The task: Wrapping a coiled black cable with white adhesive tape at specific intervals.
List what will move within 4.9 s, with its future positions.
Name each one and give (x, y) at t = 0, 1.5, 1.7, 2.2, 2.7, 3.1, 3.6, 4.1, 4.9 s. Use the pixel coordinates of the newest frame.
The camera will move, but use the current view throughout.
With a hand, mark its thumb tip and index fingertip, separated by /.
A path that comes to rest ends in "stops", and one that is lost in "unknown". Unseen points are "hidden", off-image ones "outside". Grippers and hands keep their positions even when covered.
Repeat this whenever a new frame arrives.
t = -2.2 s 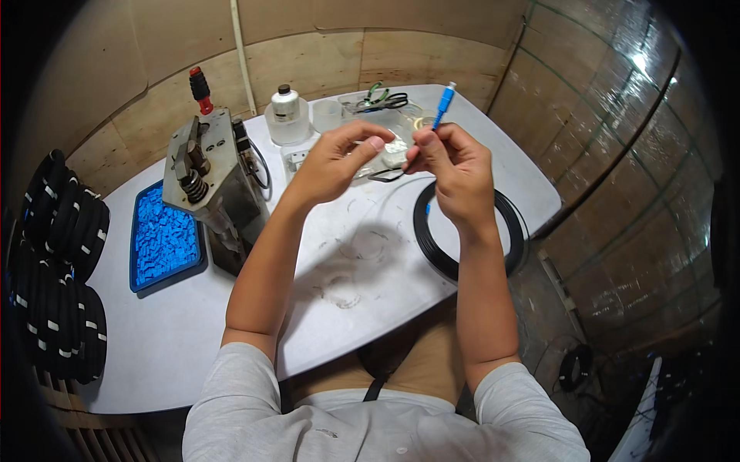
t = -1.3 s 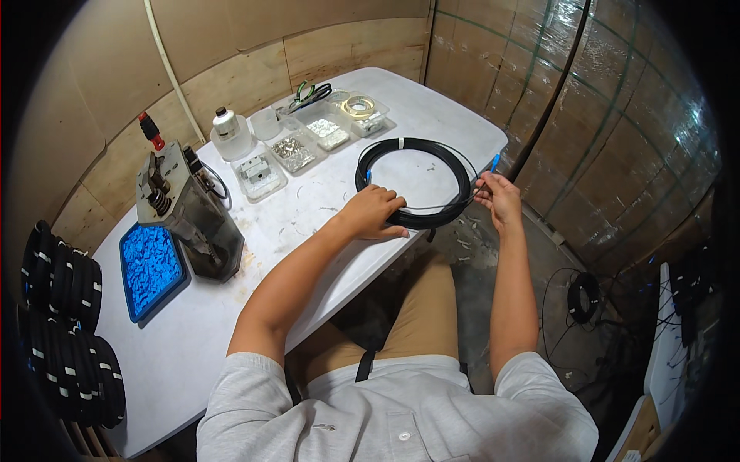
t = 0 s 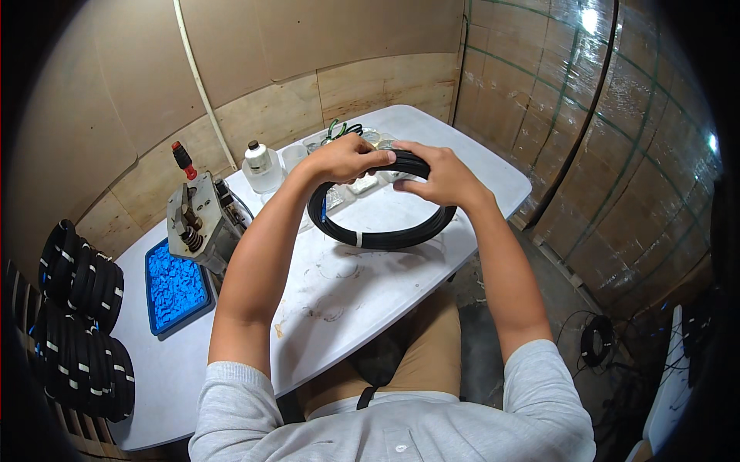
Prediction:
left hand: (394, 162)/(366, 176) (359, 172)/(349, 160) (360, 170)/(347, 161) (358, 160)/(346, 155) (363, 160)/(348, 154) (374, 161)/(361, 151) (347, 194)/(337, 172) (343, 198)/(340, 192) (333, 194)/(318, 160)
right hand: (399, 176)/(400, 142) (428, 176)/(418, 180) (427, 157)/(418, 166) (429, 188)/(422, 177) (423, 180)/(428, 149) (409, 172)/(398, 140) (414, 167)/(401, 143) (419, 169)/(415, 153) (414, 165)/(407, 148)

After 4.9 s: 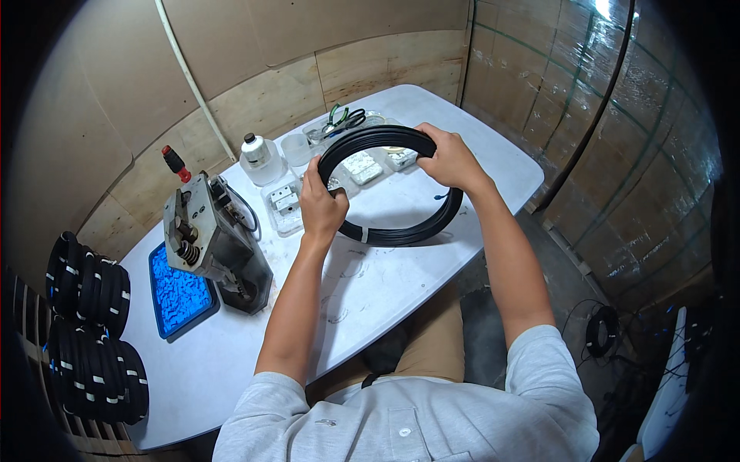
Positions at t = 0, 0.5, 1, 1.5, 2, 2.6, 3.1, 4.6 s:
left hand: (336, 189)/(319, 154) (332, 195)/(310, 159) (344, 192)/(336, 194) (336, 196)/(330, 202) (331, 211)/(323, 224) (343, 223)/(329, 233) (365, 159)/(337, 146) (339, 162)/(334, 142)
right hand: (423, 157)/(415, 139) (422, 159)/(415, 139) (427, 155)/(423, 136) (427, 158)/(423, 138) (415, 158)/(410, 138) (418, 153)/(415, 138) (408, 157)/(397, 139) (437, 153)/(431, 139)

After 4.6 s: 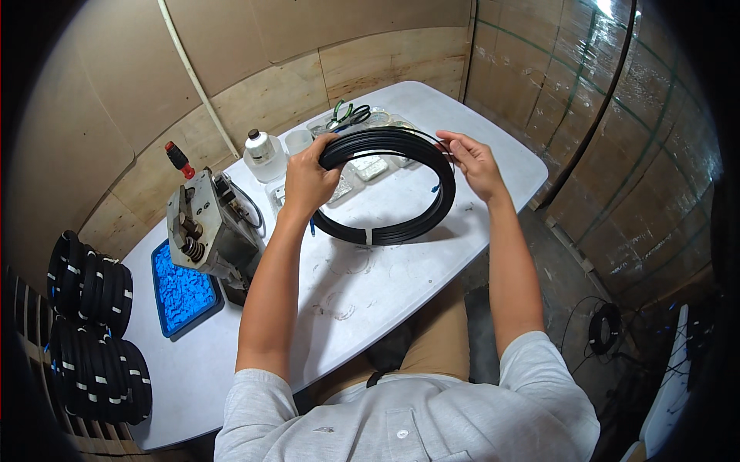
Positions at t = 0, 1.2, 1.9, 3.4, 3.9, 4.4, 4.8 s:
coiled black cable with blue connectors: (383, 186) (386, 188) (385, 187) (377, 183) (380, 184) (360, 172) (355, 173)
left hand: (341, 158)/(337, 138) (338, 161)/(340, 133) (337, 165)/(341, 139) (356, 157)/(344, 145) (348, 164)/(326, 159) (303, 166)/(296, 164) (305, 168)/(295, 168)
right hand: (441, 148)/(433, 135) (410, 129)/(397, 121) (398, 126)/(385, 126) (407, 155)/(399, 143) (459, 149)/(458, 141) (529, 156)/(529, 159) (521, 158)/(522, 156)

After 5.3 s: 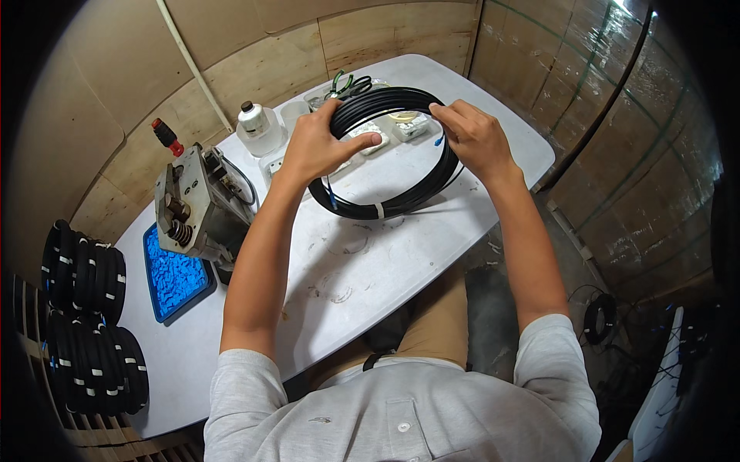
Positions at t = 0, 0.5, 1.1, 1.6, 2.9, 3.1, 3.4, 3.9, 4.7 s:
left hand: (362, 125)/(345, 120) (353, 139)/(346, 124) (346, 141)/(336, 140) (343, 161)/(339, 153) (363, 120)/(351, 109) (359, 124)/(348, 115) (356, 128)/(349, 119) (367, 123)/(354, 112) (374, 114)/(365, 105)
right hand: (442, 121)/(435, 109) (413, 127)/(418, 94) (427, 136)/(434, 125) (433, 127)/(435, 116) (436, 150)/(438, 143) (435, 147)/(440, 125) (424, 135)/(418, 95) (417, 124)/(411, 109) (411, 116)/(410, 104)

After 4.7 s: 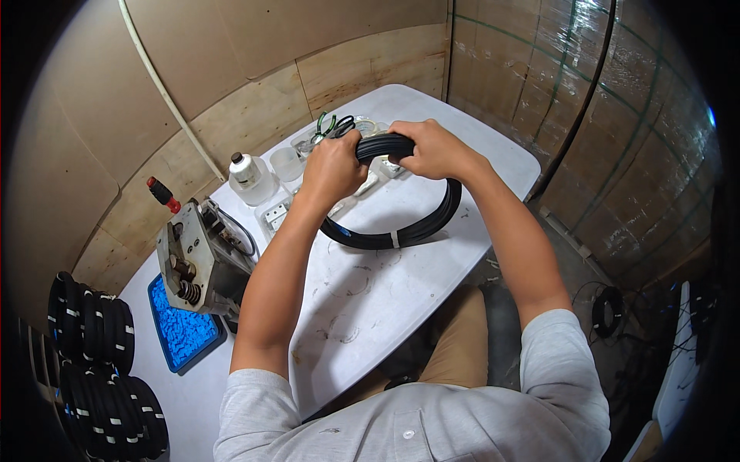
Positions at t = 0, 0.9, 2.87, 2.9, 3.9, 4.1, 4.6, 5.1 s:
coiled black cable with blue connectors: (388, 192) (394, 194) (403, 196) (404, 197) (401, 195) stops
roll of white adhesive tape: hidden (386, 145) (460, 137) (456, 141) (421, 164) (421, 185) (403, 200) (404, 206)
left hand: (364, 157)/(355, 149) (364, 177)/(359, 164) (396, 170)/(378, 154) (392, 168)/(377, 154) (389, 160)/(390, 145) (388, 158)/(389, 142) (384, 160)/(382, 142) (384, 157)/(382, 140)
right hand: (400, 156)/(398, 144) (397, 154)/(393, 149) (450, 95)/(447, 98) (445, 99)/(443, 103) (417, 131)/(413, 134) (413, 153)/(412, 158) (398, 177)/(395, 170) (397, 165)/(393, 181)

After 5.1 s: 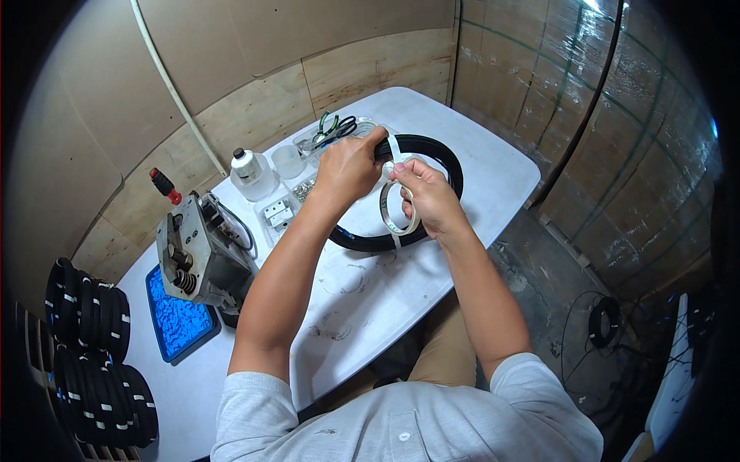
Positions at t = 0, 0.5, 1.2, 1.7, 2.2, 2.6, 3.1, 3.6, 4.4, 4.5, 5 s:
coiled black cable with blue connectors: (392, 193) (390, 194) (393, 195) (391, 199) (403, 203) (402, 201) (393, 198) (400, 197) stops
roll of white adhesive tape: (399, 207) (390, 201) (395, 193) (394, 194) (401, 164) (401, 131) (407, 142) (408, 200) (416, 196) (415, 202) (413, 195)
left hand: (380, 158)/(379, 141) (376, 160)/(375, 147) (395, 168)/(377, 156) (397, 168)/(378, 158) (393, 175)/(389, 157) (394, 173)/(384, 160) (389, 166)/(379, 155) (392, 165)/(379, 156) (396, 161)/(382, 150) stops
right hand: (393, 165)/(388, 181) (386, 164)/(384, 182) (393, 170)/(388, 170) (431, 156)/(434, 157) (383, 150)/(376, 156) (385, 115)/(393, 109) (398, 184)/(419, 163) (422, 178)/(421, 176) (412, 154)/(407, 167) (410, 161)/(406, 174) (404, 163)/(403, 175)

